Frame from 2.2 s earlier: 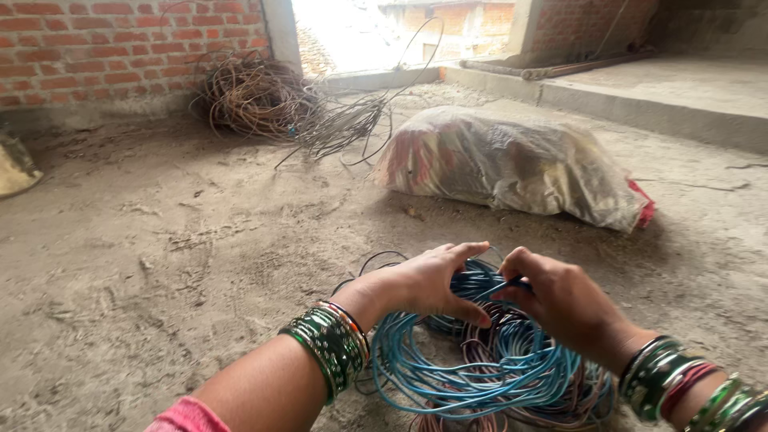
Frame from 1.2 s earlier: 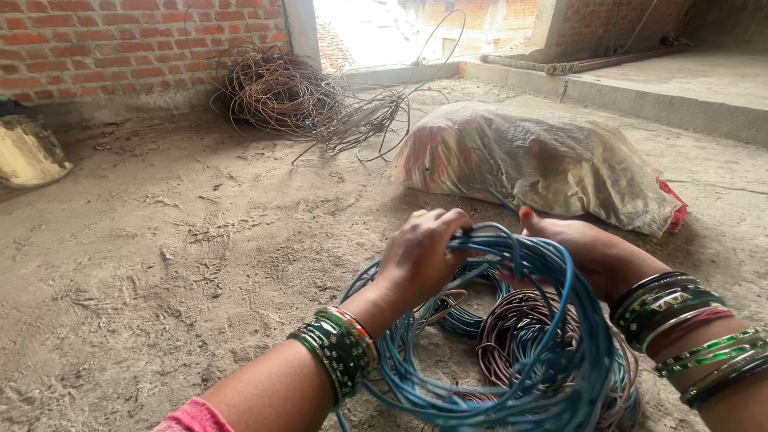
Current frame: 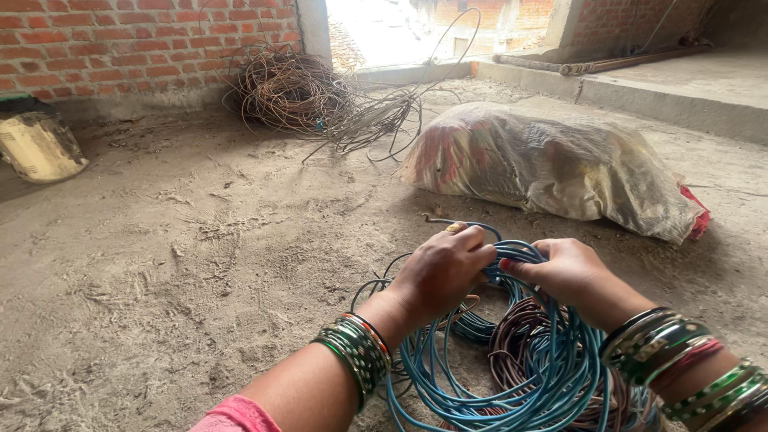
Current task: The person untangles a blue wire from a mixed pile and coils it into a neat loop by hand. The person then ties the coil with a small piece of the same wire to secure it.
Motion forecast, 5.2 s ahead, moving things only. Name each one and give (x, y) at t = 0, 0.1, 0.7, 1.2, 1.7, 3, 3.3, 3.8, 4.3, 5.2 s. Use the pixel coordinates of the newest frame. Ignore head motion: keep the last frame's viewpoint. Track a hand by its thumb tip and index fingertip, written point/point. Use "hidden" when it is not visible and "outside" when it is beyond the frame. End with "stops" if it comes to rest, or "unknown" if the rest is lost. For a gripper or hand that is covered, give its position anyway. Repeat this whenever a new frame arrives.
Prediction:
light blue wire coil: (498, 342) (496, 339) (512, 330) (518, 356) (531, 361) (557, 328) (535, 302) (523, 300) (482, 294) (483, 323)
left hand: (486, 273)/(483, 263) (485, 274)/(484, 268) (473, 250)/(492, 234) (447, 238)/(476, 244) (462, 262)/(479, 256) (490, 287)/(482, 289) (395, 250)/(387, 256) (408, 177)/(410, 182) (384, 177)/(378, 179) (362, 153)/(369, 163)
right hand: (502, 266)/(522, 280) (502, 268)/(516, 273) (511, 267)/(527, 260) (498, 293)/(497, 271) (507, 288)/(514, 280) (580, 256)/(592, 253) (597, 250)/(598, 252) (589, 255)/(590, 273) (575, 263)/(569, 267) (515, 310)/(520, 289)

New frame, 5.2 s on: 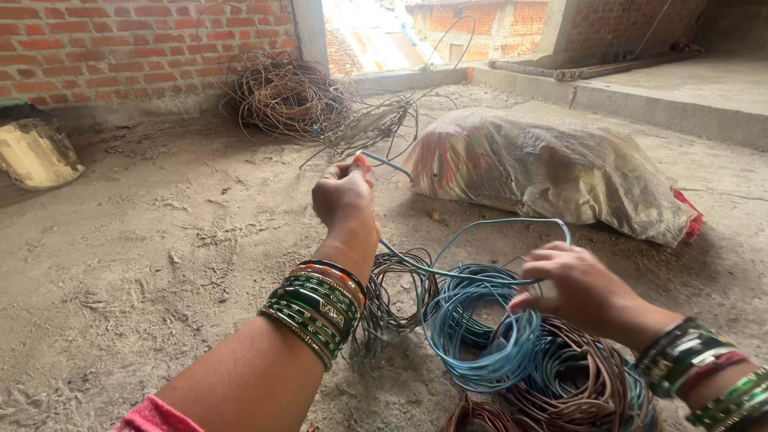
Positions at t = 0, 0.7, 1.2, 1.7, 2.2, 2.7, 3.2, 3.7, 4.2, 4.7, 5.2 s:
light blue wire coil: (482, 324) (469, 336) (465, 332) (428, 345) (418, 344) (424, 337) (425, 335) (425, 344) (427, 350) (431, 357) (427, 352)
left hand: (362, 157)/(369, 167) (399, 168)/(393, 145) (393, 193)/(396, 181) (441, 197)/(450, 190) (420, 195)/(424, 188) (394, 209)/(406, 191) (358, 237)/(386, 227) (362, 229)/(387, 223) (416, 247)/(435, 225) (394, 253)/(440, 245) (389, 218)/(421, 203)
right hand: (514, 311)/(519, 291) (578, 205)/(583, 218) (577, 201)/(569, 199) (465, 228)/(469, 223) (465, 237)/(485, 249) (470, 254)/(485, 260) (481, 301)/(479, 292) (436, 305)/(458, 319) (464, 262)/(460, 293) (460, 281)/(484, 316) (477, 311)/(499, 305)

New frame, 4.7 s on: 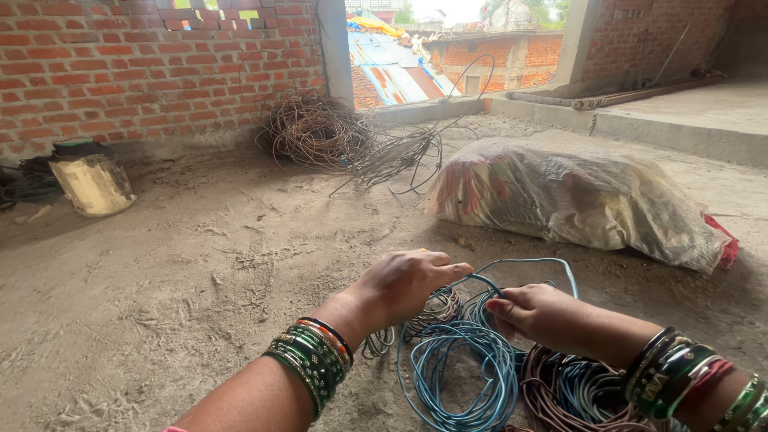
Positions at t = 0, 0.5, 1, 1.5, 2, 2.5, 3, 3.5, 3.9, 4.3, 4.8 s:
left hand: (426, 273)/(469, 265) (421, 240)/(450, 226) (362, 245)/(380, 242) (458, 301)/(476, 291) (474, 264)/(469, 259) (403, 277)/(392, 278) (449, 253)/(434, 256) (463, 214)/(458, 235) (450, 161)/(455, 191) (420, 125)/(432, 153) (392, 108)/(400, 134)
right hand: (489, 300)/(514, 335) (506, 329)/(528, 324) (542, 340)/(544, 339) (483, 319)/(495, 318) (519, 278)/(521, 271) (523, 294)/(530, 297) (505, 268)/(518, 273) (530, 256)/(538, 238) (533, 260)/(544, 230) (524, 270)/(533, 248) outside/(448, 395)

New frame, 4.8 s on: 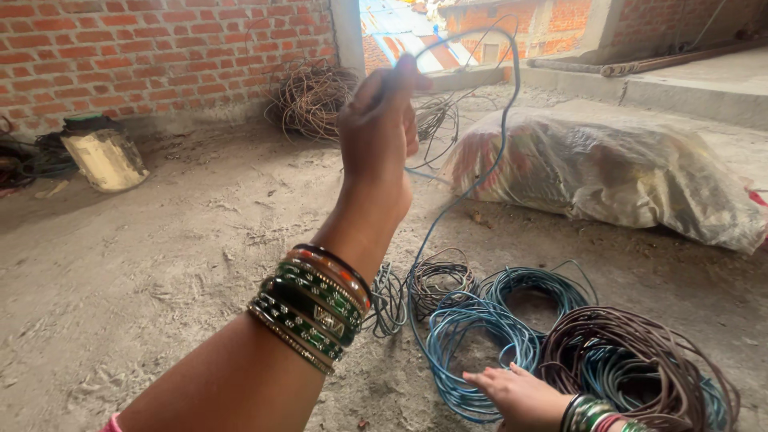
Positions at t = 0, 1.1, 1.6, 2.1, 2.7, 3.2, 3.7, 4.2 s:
light blue wire coil: (480, 358) (508, 382) (497, 376) (508, 375) (509, 385) (469, 361) (562, 350) (541, 289)
left hand: (411, 62)/(420, 93) (495, 227)/(500, 218) (382, 134)/(396, 117) (416, 177)/(382, 131) (430, 175)/(442, 158) (296, 78)/(313, 58) (301, 131)/(303, 111) (489, 145)/(509, 107)
right hand: outside/(466, 375) (540, 184)/(525, 178) (525, 361)/(529, 317) (528, 211)/(544, 229) (492, 260)/(507, 237) (523, 296)/(536, 304) (610, 71)/(601, 105) (524, 35)/(516, 50)

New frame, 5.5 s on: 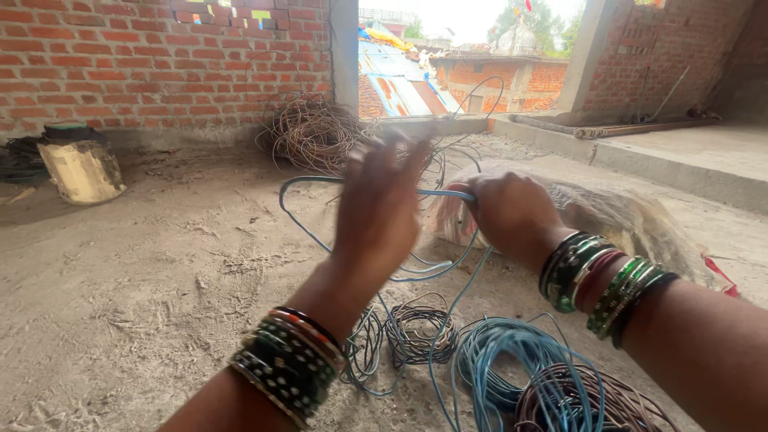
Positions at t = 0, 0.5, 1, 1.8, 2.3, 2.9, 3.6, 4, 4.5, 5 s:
light blue wire coil: (522, 372) (476, 385) (537, 344) (575, 311) (519, 314) (506, 325) (593, 306) (545, 284) (532, 249) (566, 350)
left hand: (408, 182)/(426, 137) (411, 158)/(409, 160) (402, 109)/(397, 114) (243, 202)/(252, 209) (500, 291)/(490, 239) (451, 230)/(449, 232) (278, 286)/(281, 308) (330, 297)/(353, 289) (454, 356)/(440, 322) (304, 272)/(316, 274)
right hand: (461, 193)/(475, 204) (478, 250)/(488, 259) (449, 338)/(484, 293) (586, 279)/(578, 268) (515, 279)/(524, 267) (551, 274)/(545, 269) (686, 283)/(668, 285) (625, 263)/(592, 261) (630, 247)/(611, 241) (602, 263)/(585, 298)

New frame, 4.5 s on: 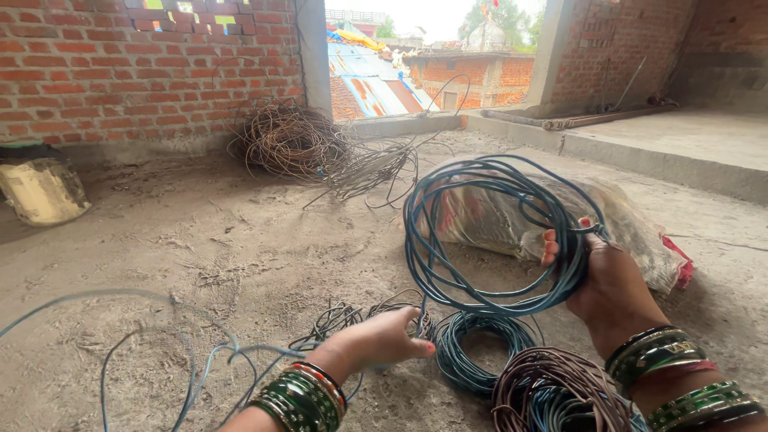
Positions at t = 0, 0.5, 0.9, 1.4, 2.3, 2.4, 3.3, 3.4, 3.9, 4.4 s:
light blue wire coil: (498, 236) (533, 331) (537, 322) (510, 303) (498, 323) (501, 313) (547, 291) (533, 277) (526, 316) (538, 324)
left hand: (428, 346)/(415, 314) (275, 274)/(289, 276) (284, 282)/(284, 282) (491, 313)/(482, 267) (482, 259)/(462, 259) (479, 262)/(460, 264) (332, 301)/(326, 298) (359, 307)/(367, 293) (340, 292)/(335, 273) (302, 260)/(308, 257)
right hand: (588, 228)/(570, 224) (561, 245)/(550, 279) (565, 260)/(585, 267) (514, 244)/(551, 256) (505, 254)/(500, 263) (519, 250)/(516, 265) (614, 244)/(606, 255) (603, 232)/(599, 248) (567, 253)/(555, 281) (592, 264)/(577, 288)

